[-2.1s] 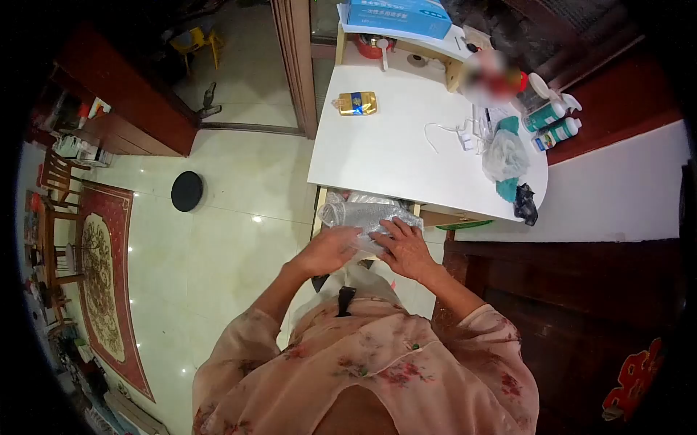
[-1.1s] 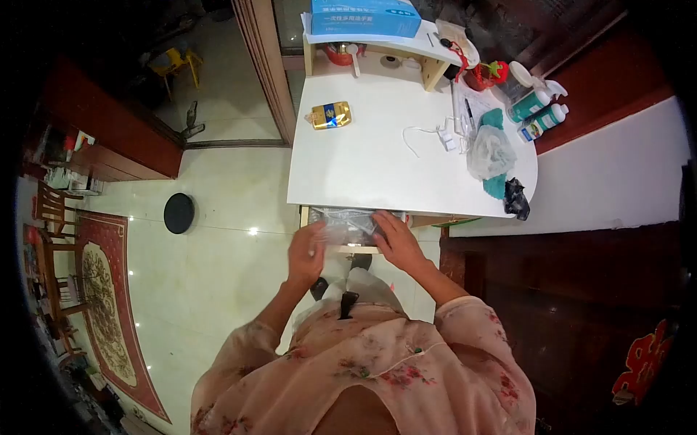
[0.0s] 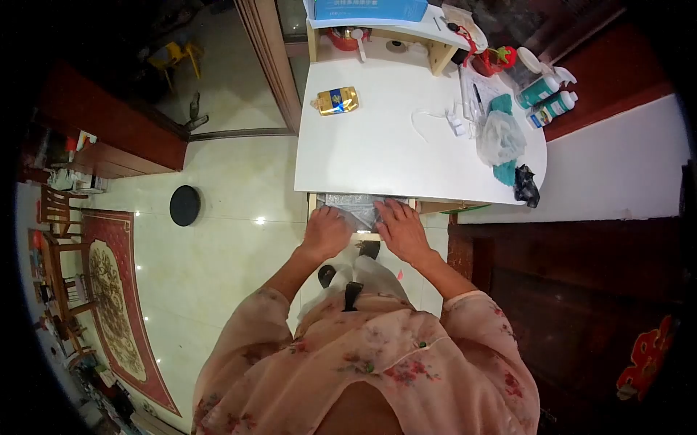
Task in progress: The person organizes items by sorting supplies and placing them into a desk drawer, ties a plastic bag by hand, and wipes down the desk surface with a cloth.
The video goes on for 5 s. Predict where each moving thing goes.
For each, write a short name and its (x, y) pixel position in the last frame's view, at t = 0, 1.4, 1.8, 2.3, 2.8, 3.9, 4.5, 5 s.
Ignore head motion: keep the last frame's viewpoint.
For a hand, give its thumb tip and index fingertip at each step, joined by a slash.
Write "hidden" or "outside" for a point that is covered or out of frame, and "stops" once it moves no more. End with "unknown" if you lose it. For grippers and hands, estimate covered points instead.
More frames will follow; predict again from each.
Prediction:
clear plastic packet: (357, 212) (376, 214) stops
white scrap with long string: (457, 122) (464, 117) (386, 165) (376, 169) (269, 180) (412, 198) (404, 182) (387, 181)
left hand: (345, 227)/(342, 223) (358, 225)/(350, 215) (396, 168)/(398, 168) (390, 170)/(391, 166) (263, 170)/(269, 159) (411, 185)/(428, 192) (379, 228)/(376, 232) (370, 213)/(378, 199)
right hand: (381, 224)/(382, 204) (451, 133)/(454, 126) (406, 168)/(398, 163) (407, 181)/(405, 180) (441, 160)/(438, 158) (425, 144)/(417, 145) (369, 213)/(358, 211) (406, 229)/(410, 224)

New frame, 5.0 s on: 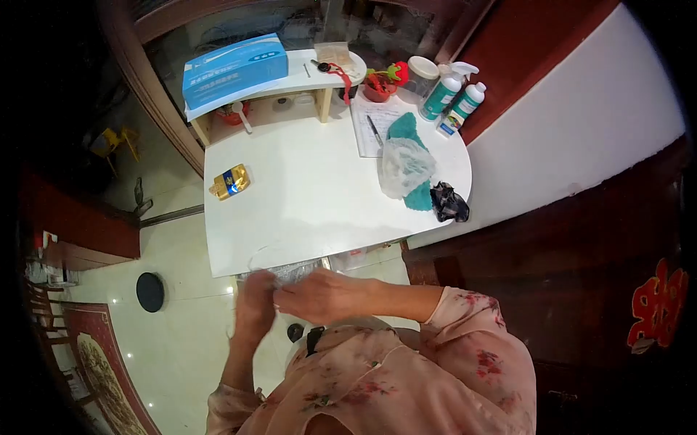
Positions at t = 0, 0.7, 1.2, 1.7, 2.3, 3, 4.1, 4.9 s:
white scrap with long string: (268, 261) (280, 268) (284, 262) (260, 258) (240, 290) outside hidden hidden
translucent white plastic bag: (406, 167) (406, 167) (406, 167) (401, 144) (253, 262) outside outside hidden
left hand: (269, 290)/(272, 276) (280, 281)/(272, 270) (290, 271)/(288, 261) (260, 262)/(257, 259) (243, 283)/(239, 272) outside outside unknown
right hand: (290, 305)/(293, 299) (305, 283)/(301, 277) (312, 282)/(320, 281) (403, 159)/(409, 149) (256, 282)/(250, 269) outside unknown

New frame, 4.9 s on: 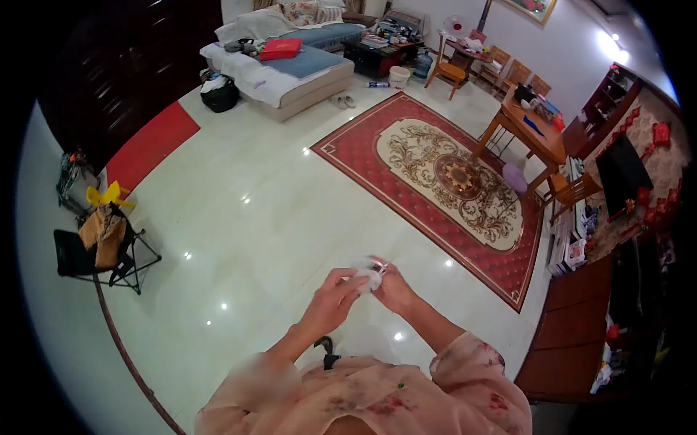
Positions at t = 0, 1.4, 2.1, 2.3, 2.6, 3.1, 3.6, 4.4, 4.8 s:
translucent white plastic bag: (368, 276) (392, 38) (403, 30) (402, 29) (406, 25) (408, 25) (401, 39) hidden hidden
left hand: (354, 295)/(362, 273) (387, 55)/(386, 50) (404, 41)/(402, 42) (401, 40)/(401, 39) (404, 34)/(406, 32) (405, 33)/(406, 32) (400, 45)/(399, 46) (419, 52)/(416, 51) (427, 61)/(423, 60)
right hand: (364, 271)/(355, 266) (390, 55)/(387, 55) (403, 44)/(402, 40) (404, 39)/(404, 39) (408, 36)/(407, 37) (408, 35)/(406, 36) (408, 41)/(408, 42) (419, 44)/(417, 46) (426, 52)/(421, 53)

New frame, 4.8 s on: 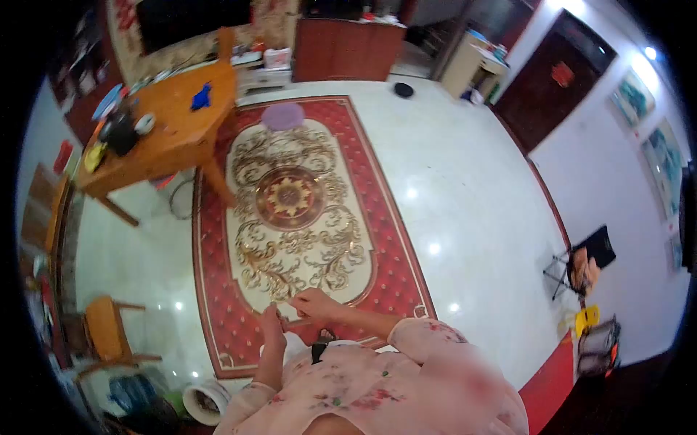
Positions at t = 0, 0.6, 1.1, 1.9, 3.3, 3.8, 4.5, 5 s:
left hand: (271, 303)/(275, 314) (368, 187)/(367, 191) (480, 140)/(479, 144) (475, 104)/(475, 109) (493, 65)/(494, 66) (485, 53)/(484, 53) (478, 48)/(479, 47) (495, 62)/(493, 59)
right hand: (289, 302)/(300, 313) (398, 194)/(397, 195) (476, 146)/(474, 148) (496, 102)/(496, 108) (498, 69)/(496, 69) (497, 61)/(495, 61) stops

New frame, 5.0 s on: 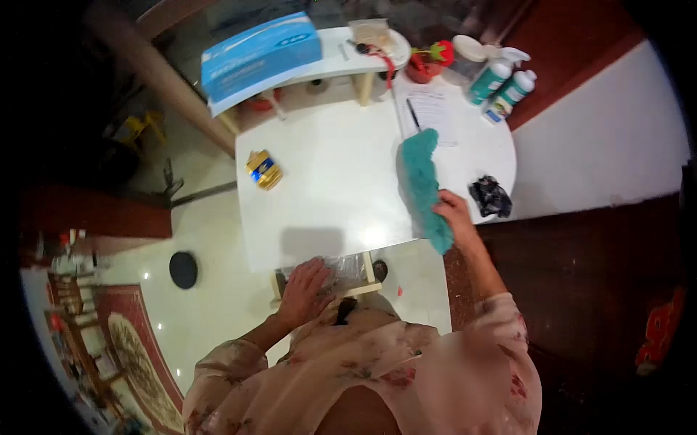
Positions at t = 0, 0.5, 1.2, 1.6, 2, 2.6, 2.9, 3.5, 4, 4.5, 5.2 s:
light wooden drawer: (333, 296) (328, 262) hidden hidden hidden hidden hidden hidden hidden hidden hidden
teal cloth: (423, 187) (389, 202) (384, 200) (451, 181) (485, 157) (361, 194) (337, 135) (330, 226) (342, 209) stops
black plaid cloth: (490, 197) (490, 197) (490, 197) (481, 203) (515, 221) (445, 187) (405, 197) (396, 207) (372, 199) (389, 202) (384, 172)
left hand: (329, 296)/(328, 269) (313, 275)/(305, 256) (388, 247)/(380, 214) (460, 216)/(467, 193) (503, 167)/(502, 148) (366, 216)/(369, 198) (347, 136)/(339, 119) (348, 252)/(343, 235) (310, 193)/(291, 158) (249, 103)/(226, 84) (272, 183)/(256, 171)
right hand: (432, 208)/(428, 202) (419, 188)/(417, 186) (429, 223)/(425, 205) (492, 211)/(494, 197) (525, 218)/(529, 210) (457, 195)/(457, 182) (402, 211)/(398, 191) (403, 214)/(399, 198) (372, 208)/(374, 181) (382, 179)/(383, 157) (391, 195)/(381, 172)

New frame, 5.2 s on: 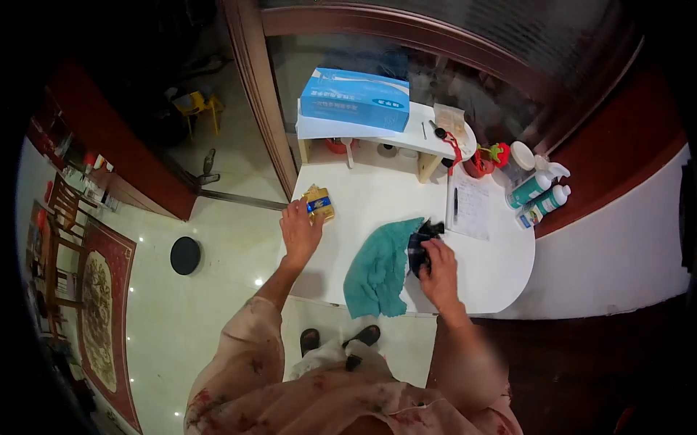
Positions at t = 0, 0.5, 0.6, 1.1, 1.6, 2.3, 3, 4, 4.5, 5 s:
gold and blue pouch: (318, 204) (333, 207) stops
blue glove box: (355, 100) (355, 100) (355, 100) (355, 100) (355, 100) (356, 99) (372, 92) (342, 52) (342, 56) (344, 93)
white paper sheet: (341, 130) (341, 130) (341, 130) (341, 130) (347, 129) (343, 124) (332, 124) (389, 106) (342, 105) (332, 117)
left hand: (325, 220)/(315, 203) (353, 160)/(346, 160) (349, 154)/(341, 154) (349, 145)/(347, 143) (319, 130)/(317, 128) (308, 86)/(310, 100) (331, 71)/(334, 88) (266, 42)/(282, 61) (267, 48)/(285, 62) (293, 78)/(300, 90)
right hand: (425, 267)/(425, 245) (368, 272)/(364, 254) (368, 272)/(365, 254) (367, 271)/(364, 254) (368, 270)/(364, 254) (351, 180)/(351, 159) (333, 149)/(335, 129) (420, 93)/(422, 95) (329, 132)/(333, 115) (328, 133)/(332, 123)

